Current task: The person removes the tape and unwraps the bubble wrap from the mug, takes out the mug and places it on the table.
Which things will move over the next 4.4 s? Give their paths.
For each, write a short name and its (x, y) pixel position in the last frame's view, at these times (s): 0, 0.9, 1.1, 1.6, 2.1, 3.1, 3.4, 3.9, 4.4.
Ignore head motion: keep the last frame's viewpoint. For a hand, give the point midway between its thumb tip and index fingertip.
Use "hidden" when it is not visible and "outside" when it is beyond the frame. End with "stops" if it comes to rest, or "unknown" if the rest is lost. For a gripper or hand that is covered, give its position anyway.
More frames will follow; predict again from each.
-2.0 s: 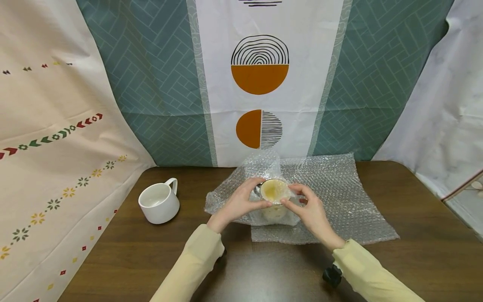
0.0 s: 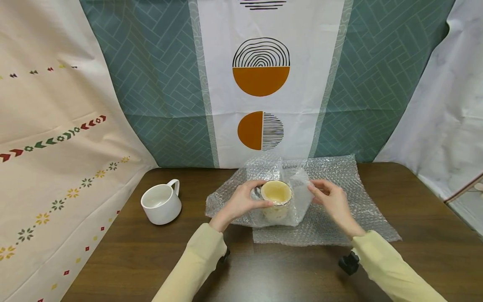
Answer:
right hand: (307, 184) (329, 194) (331, 200) (332, 208) (338, 196) (302, 187) (289, 194) (281, 198) (280, 203)

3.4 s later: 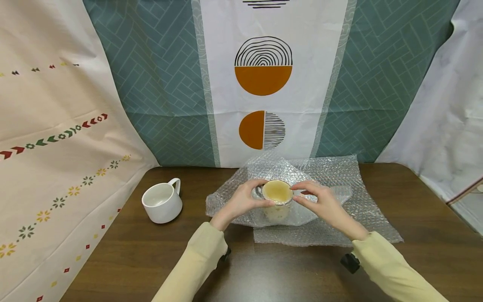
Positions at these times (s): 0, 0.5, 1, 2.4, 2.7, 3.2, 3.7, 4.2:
left hand: (271, 193) (271, 193) (271, 193) (264, 182) (259, 179) (261, 184) stops
right hand: (291, 194) (282, 198) (281, 203) (285, 194) (285, 195) (286, 195) (286, 197) (292, 200)

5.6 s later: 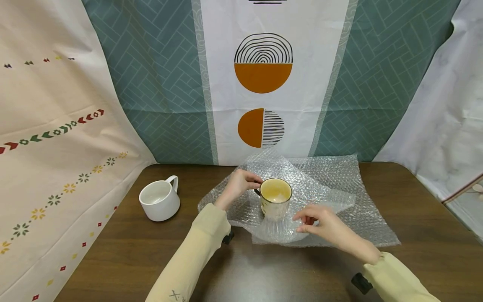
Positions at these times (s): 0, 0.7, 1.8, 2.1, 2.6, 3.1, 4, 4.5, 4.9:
yellow patterned mug: (275, 199) (275, 199) (275, 200) (275, 200) (275, 200) (275, 200) (261, 188) (245, 187) (231, 191)
left hand: (260, 184) (259, 185) (261, 186) (259, 182) (259, 185) (259, 185) (241, 177) (224, 176) (209, 179)
right hand: (293, 227) (285, 244) stops

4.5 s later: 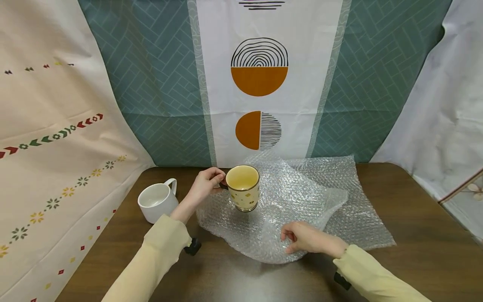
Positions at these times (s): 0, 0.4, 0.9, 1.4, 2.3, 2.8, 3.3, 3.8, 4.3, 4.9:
yellow patterned mug: (243, 188) (228, 192) (208, 197) (183, 208) (150, 221) (149, 225) (150, 225) (152, 227) (146, 224) (146, 224)
left hand: (222, 177) (207, 181) (187, 188) (164, 199) (130, 215) (127, 219) (128, 220) (128, 220) (124, 204) (135, 185)

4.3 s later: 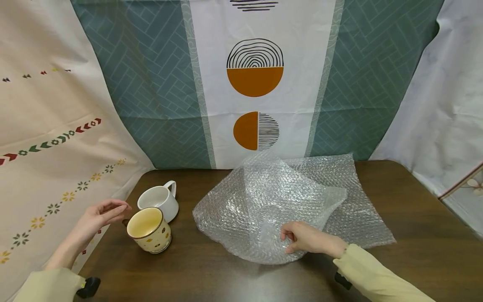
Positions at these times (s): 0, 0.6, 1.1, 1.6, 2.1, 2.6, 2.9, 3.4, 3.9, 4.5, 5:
clear bubble wrap sheet: (267, 209) (267, 209) (268, 209) (268, 209) (268, 210) (268, 209) (268, 209) (268, 210) (266, 210) (268, 208) (279, 204)
left hand: (123, 207) (134, 188) (159, 178) (193, 174) (209, 183) (212, 184) (212, 185) (214, 187) (213, 187) (207, 189) (221, 204)
right hand: (282, 248) (282, 248) (282, 249) (282, 248) (281, 248) (283, 240) (296, 226) (327, 231) (332, 231) (336, 204) (342, 178)

